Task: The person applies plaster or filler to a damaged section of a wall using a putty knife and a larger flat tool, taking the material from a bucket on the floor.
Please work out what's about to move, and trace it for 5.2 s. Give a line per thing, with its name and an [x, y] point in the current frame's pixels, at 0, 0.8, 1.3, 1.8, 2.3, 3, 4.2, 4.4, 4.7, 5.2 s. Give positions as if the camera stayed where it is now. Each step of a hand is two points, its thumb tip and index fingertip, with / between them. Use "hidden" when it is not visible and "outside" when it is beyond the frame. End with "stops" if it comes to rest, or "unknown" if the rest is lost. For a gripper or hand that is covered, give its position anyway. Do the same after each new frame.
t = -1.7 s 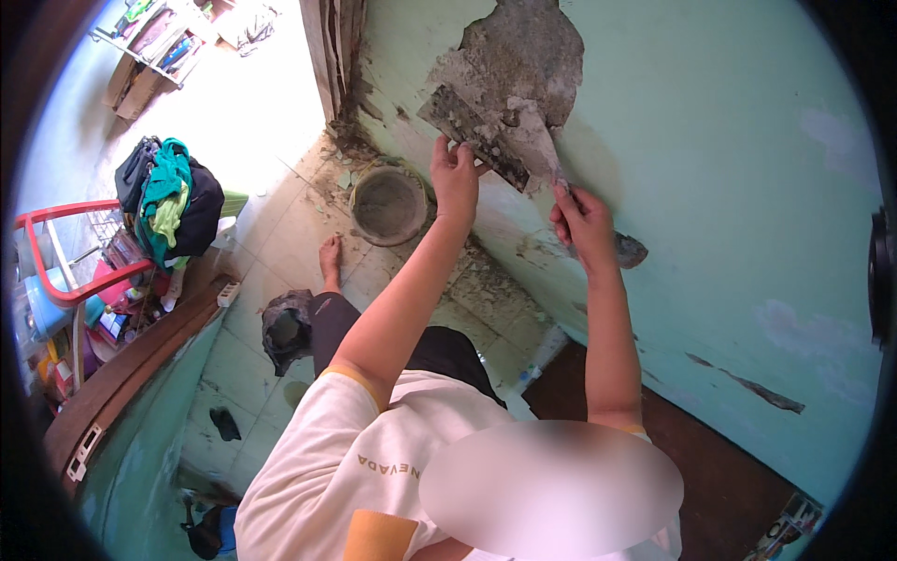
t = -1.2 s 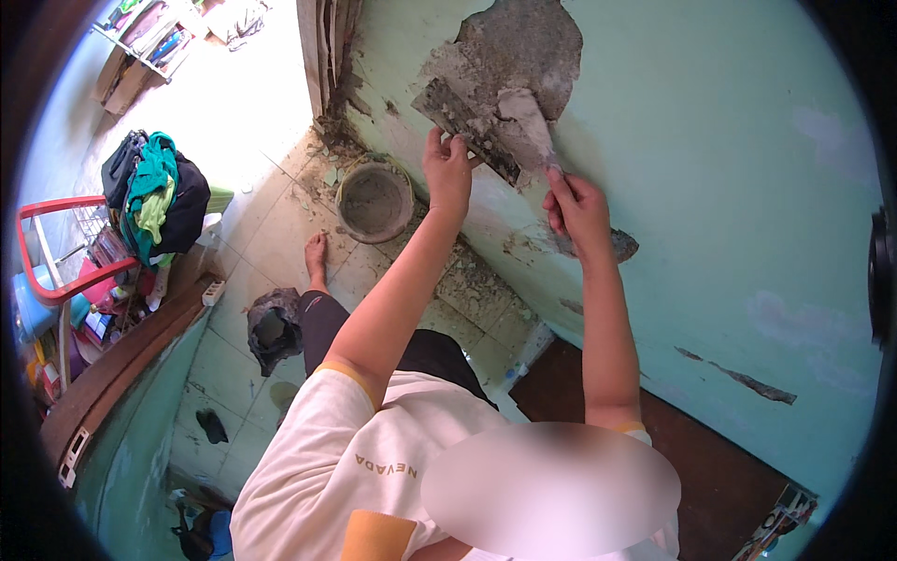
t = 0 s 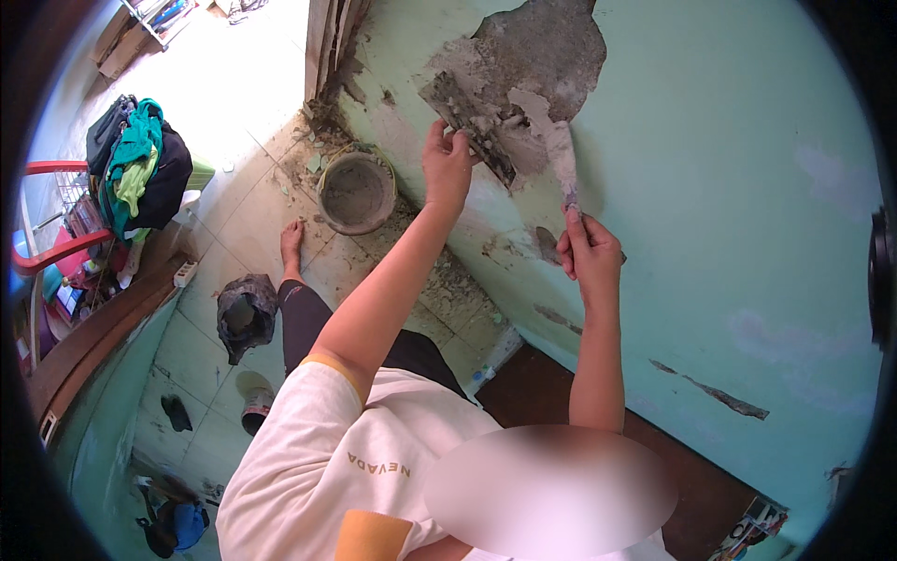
putty knife: [565, 168] [535, 166] [525, 159] [517, 153] [527, 147] [524, 150] [566, 156] [580, 163] [580, 187] [595, 174]
right hand: [565, 209]/[558, 227] [553, 210]/[548, 226] [543, 220]/[545, 211] [531, 190]/[526, 190] [542, 184]/[537, 188] [545, 190]/[544, 189] [580, 195]/[585, 176] [597, 206]/[602, 187] [594, 228]/[598, 207] [605, 226]/[609, 203]

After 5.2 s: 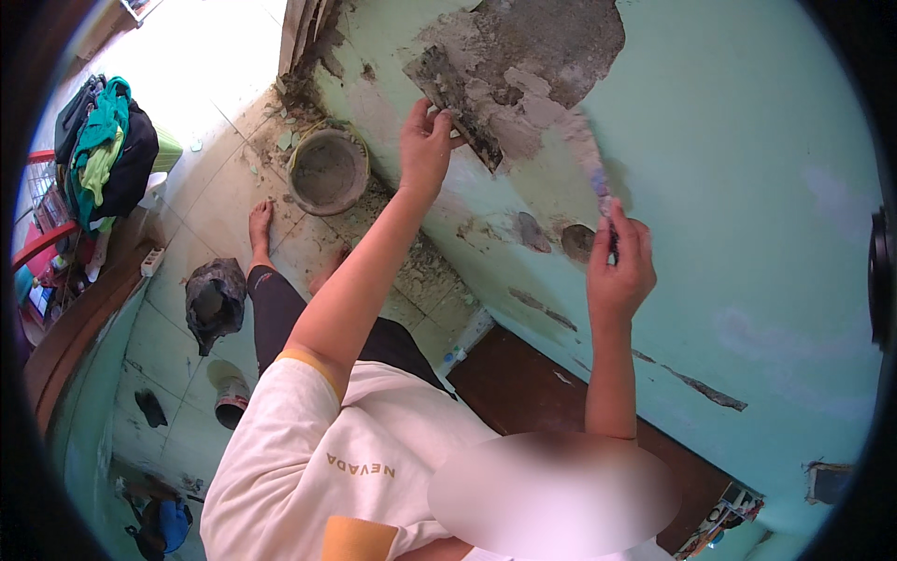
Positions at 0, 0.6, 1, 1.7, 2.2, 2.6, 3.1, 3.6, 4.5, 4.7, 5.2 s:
rectangular metal plastering trowel: [454, 107] [454, 105] [454, 106] [452, 105] [454, 105] [455, 106] [454, 108] [437, 109] [431, 109] [435, 109] [427, 111]
putty knife: [591, 164] [578, 167] [563, 164] [569, 148] [501, 124] [503, 112] [499, 90] [507, 94] [503, 109] [489, 98] [502, 86]
left hand: [449, 109]/[440, 96] [447, 109]/[441, 98] [447, 111]/[440, 99] [446, 110]/[442, 100] [444, 110]/[442, 100] [447, 111]/[446, 101] [448, 112]/[449, 103] [431, 111]/[426, 101] [425, 111]/[424, 103] [427, 111]/[427, 102] [422, 114]/[420, 104]
right hand: [599, 218]/[606, 195] [595, 216]/[601, 193] [590, 214]/[593, 189] [592, 202]/[593, 175] [531, 160]/[519, 130] [547, 148]/[539, 123] [545, 118]/[538, 103] [543, 120]/[537, 105] [544, 134]/[536, 116] [533, 121]/[526, 106] [544, 117]/[537, 98]

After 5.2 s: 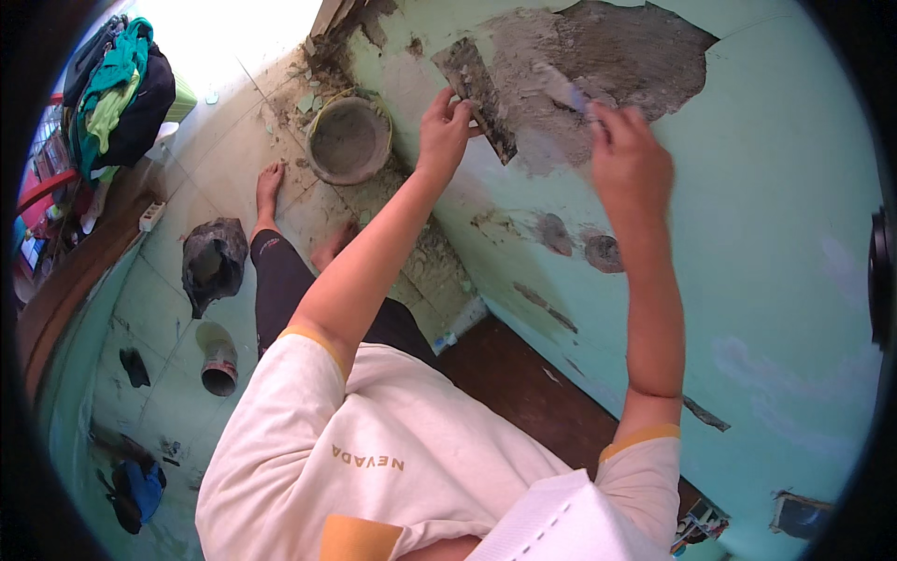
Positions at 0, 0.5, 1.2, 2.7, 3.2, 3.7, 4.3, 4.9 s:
rectangular metal plastering trowel: [475, 98] [483, 94] [482, 91] [386, 131] [373, 132] [371, 132] [362, 131] [361, 132]
putty knife: [566, 93] [546, 139] [569, 112] [530, 107] [524, 67] [550, 33] [528, 32] [529, 38]
left hand: [471, 100]/[469, 89] [475, 95]/[467, 83] [474, 93]/[464, 81] [372, 139]/[362, 124] [360, 142]/[351, 127] [357, 140]/[348, 126] [350, 140]/[340, 128] [347, 141]/[337, 130]
right hand: [602, 131]/[597, 112] [572, 162]/[566, 142] [600, 145]/[592, 127] [565, 127]/[557, 113] [563, 97]/[558, 81] [575, 72]/[575, 51] [569, 96]/[549, 59] [572, 92]/[548, 61]

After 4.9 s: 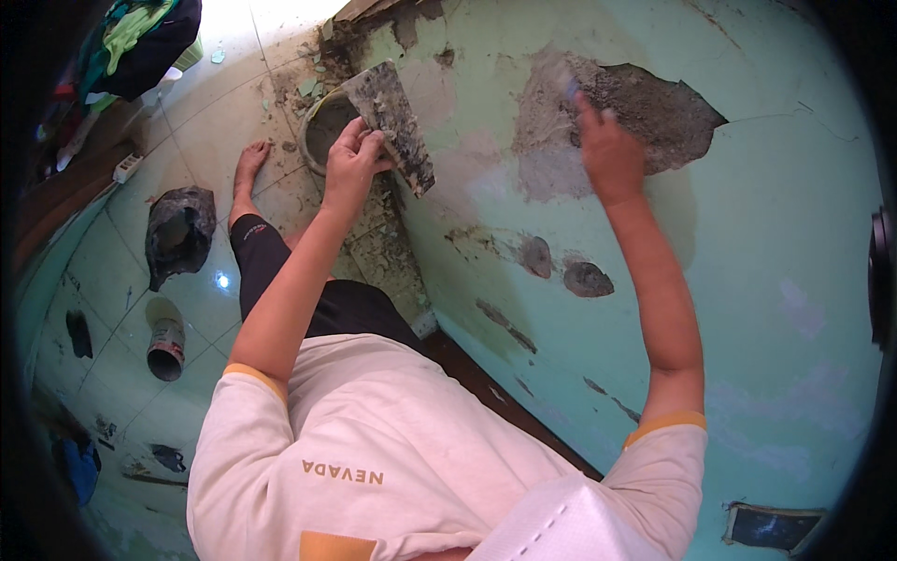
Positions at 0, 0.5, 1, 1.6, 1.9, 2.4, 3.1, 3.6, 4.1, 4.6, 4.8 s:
rectangular metal plastering trowel: [391, 126] [384, 129] [382, 134] [381, 134] [377, 133] [379, 132] [378, 136] [368, 135] [363, 140] stops
putty knife: [568, 81] [552, 119] [590, 88] [557, 70] [545, 68] [544, 71] [552, 100] [544, 109] [554, 145] [550, 139] [577, 108]
left hand: [380, 131]/[364, 118] [373, 136]/[359, 122] [369, 139]/[362, 125] [369, 141]/[354, 128] [362, 140]/[349, 127] [366, 140]/[353, 126] [364, 143]/[351, 129] [354, 142]/[341, 130] [350, 147]/[337, 134] stops
right hand: [591, 135]/[578, 104] [582, 158]/[568, 127] [610, 140]/[607, 109] [582, 119]/[577, 89] [572, 115]/[562, 83] [566, 115]/[558, 86] [565, 145]/[567, 121] [561, 156]/[558, 131] [585, 181]/[572, 153] [579, 177]/[567, 151] [602, 152]/[595, 123]

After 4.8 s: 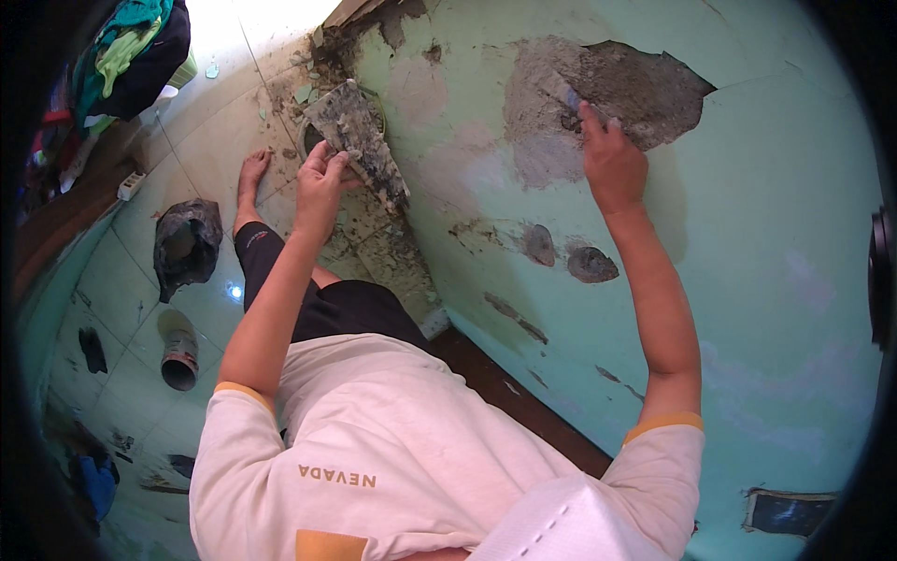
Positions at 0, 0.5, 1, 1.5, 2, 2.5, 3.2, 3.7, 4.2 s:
rectangular metal plastering trowel: [357, 143] [345, 138] [334, 131] [334, 132] [369, 123] [383, 122] [358, 102] [272, 135] [278, 85]
putty knife: [566, 94] [540, 128] [551, 141] [540, 167] [531, 175] [532, 182] [487, 213] [388, 194] [382, 182]
left hand: [344, 152]/[334, 138] [333, 150]/[325, 136] [312, 148]/[315, 134] [305, 143]/[308, 129] [334, 128]/[340, 110] [347, 124]/[354, 108] [323, 107]/[326, 94] [246, 145]/[249, 139] [258, 90]/[260, 86]
right hand: [596, 137]/[585, 108] [560, 163]/[553, 138] [564, 178]/[559, 153] [540, 199]/[549, 192] [526, 212]/[537, 198] [529, 219]/[539, 206] [493, 249]/[492, 246] [401, 221]/[402, 220] [385, 205]/[389, 205]

